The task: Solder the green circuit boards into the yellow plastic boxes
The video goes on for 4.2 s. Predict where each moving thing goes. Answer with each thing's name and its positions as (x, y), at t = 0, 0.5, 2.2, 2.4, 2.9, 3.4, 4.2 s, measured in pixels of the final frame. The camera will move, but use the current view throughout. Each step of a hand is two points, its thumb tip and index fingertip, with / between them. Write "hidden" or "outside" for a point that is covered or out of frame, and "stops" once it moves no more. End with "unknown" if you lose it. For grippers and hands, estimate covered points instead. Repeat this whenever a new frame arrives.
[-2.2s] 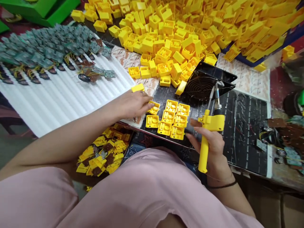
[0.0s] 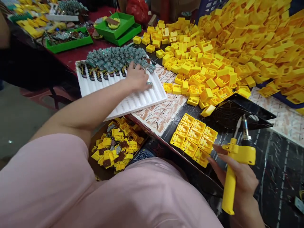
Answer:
yellow soldering gun: (235, 161) (227, 158) (262, 186) (291, 201) (238, 184) (228, 186) (216, 187)
green circuit board with wires: (148, 84) (131, 28) hidden hidden hidden hidden hidden
left hand: (152, 87)/(148, 83) (139, 30)/(136, 31) (172, 133)/(173, 133) (171, 134)/(170, 136) (172, 135)/(170, 137) (170, 137)/(168, 139) (170, 139)/(168, 139)
right hand: (210, 154)/(217, 149) (206, 152)/(210, 152) (253, 191)/(277, 161) outside/(295, 185) (223, 174)/(237, 165) (211, 178)/(223, 177) (197, 173)/(204, 179)

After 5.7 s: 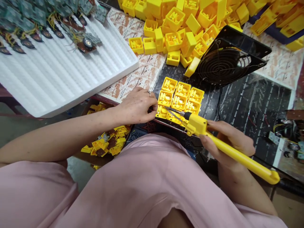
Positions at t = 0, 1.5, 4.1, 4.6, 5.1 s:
yellow soldering gun: (216, 141) (215, 140) hidden (194, 109) (195, 101)
green circuit board with wires: hidden hidden hidden (96, 67) (101, 55)
brown circuit board: hidden hidden hidden (109, 50) (111, 1)
left hand: (154, 111)/(151, 112) (151, 106)/(152, 107) (72, 13)/(78, 24) (114, 26)/(115, 40) outside
right hand: (196, 135)/(204, 127) (196, 133)/(212, 121) unknown

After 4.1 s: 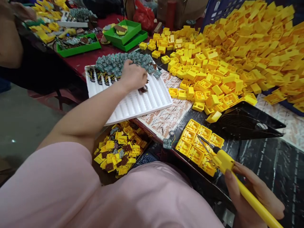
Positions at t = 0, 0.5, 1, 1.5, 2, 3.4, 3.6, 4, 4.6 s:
yellow soldering gun: hidden (219, 156) (220, 149) (208, 119) (219, 121) (275, 197) (282, 202) (227, 174) (222, 169)
green circuit board with wires: hidden (153, 107) (163, 105) (170, 124) (170, 124) hidden hidden hidden hidden
brown circuit board: hidden (163, 98) (176, 81) (188, 116) (197, 116) hidden hidden hidden hidden
left hand: (146, 75)/(145, 77) (173, 91)/(167, 93) (180, 67)/(185, 69) (182, 102)/(185, 101) (167, 92)/(159, 92) (181, 127)/(182, 127) stops

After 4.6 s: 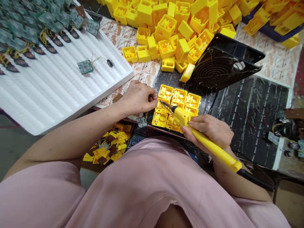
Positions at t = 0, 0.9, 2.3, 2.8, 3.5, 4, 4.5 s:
yellow soldering gun: (196, 132) (210, 135) (213, 139) (210, 129) (204, 116) (188, 92) (193, 101)
green circuit board with wires: hidden hidden hidden hidden (137, 97) (145, 88) (144, 94)
left hand: (155, 100)/(153, 102) (154, 100)/(153, 101) (154, 106)/(151, 109) (152, 93)/(152, 90) (133, 96)/(134, 92) (149, 92)/(150, 84) (152, 90)/(154, 85)
right hand: (180, 127)/(190, 130) (192, 127)/(200, 124) (192, 131)/(199, 135) unknown

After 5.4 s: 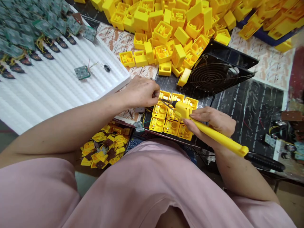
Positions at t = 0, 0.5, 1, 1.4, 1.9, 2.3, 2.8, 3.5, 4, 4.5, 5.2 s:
yellow soldering gun: (199, 125) (200, 125) (209, 124) (195, 126) (208, 126) (209, 127) (209, 124) (193, 123) (198, 122) (204, 125) (207, 123)
left hand: (155, 98)/(154, 99) (155, 98)/(153, 98) (155, 97)/(154, 97) (155, 98)/(154, 98) (155, 97)/(152, 97) (156, 99)/(158, 94) (154, 93)/(155, 94) (157, 92)/(157, 93) (155, 93)/(156, 93) (155, 93)/(155, 93) (138, 86)/(141, 88)
right hand: (183, 119)/(192, 122) (182, 121)/(190, 123) (191, 119)/(207, 100) (179, 122)/(189, 124) (190, 120)/(199, 121) (191, 120)/(202, 111) (192, 120)/(211, 102) (179, 116)/(188, 120) (183, 116)/(192, 120) (191, 116)/(198, 121) (191, 117)/(200, 107)

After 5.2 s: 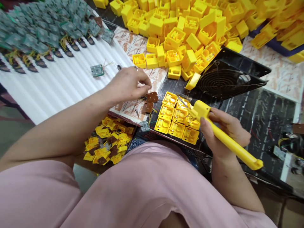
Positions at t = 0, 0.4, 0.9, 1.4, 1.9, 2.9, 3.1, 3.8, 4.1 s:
yellow soldering gun: (215, 128) (203, 128) (210, 129) (209, 127) (222, 132) (233, 143) (229, 142) (224, 139) (225, 139)
left hand: (148, 86)/(150, 89) (165, 94)/(164, 94) (165, 94)/(165, 95) (165, 95)/(164, 95) (165, 96)/(165, 95) (139, 93)/(144, 91) (141, 94)/(142, 96) (143, 94)/(150, 95) (139, 111)/(151, 105)
right hand: (199, 120)/(209, 111) (190, 119)/(198, 123) (191, 118)/(201, 122) (193, 117)/(200, 123) (203, 121)/(219, 112) (212, 129)/(230, 121) (209, 128)/(224, 120) (208, 127)/(218, 119) (209, 127)/(221, 119)

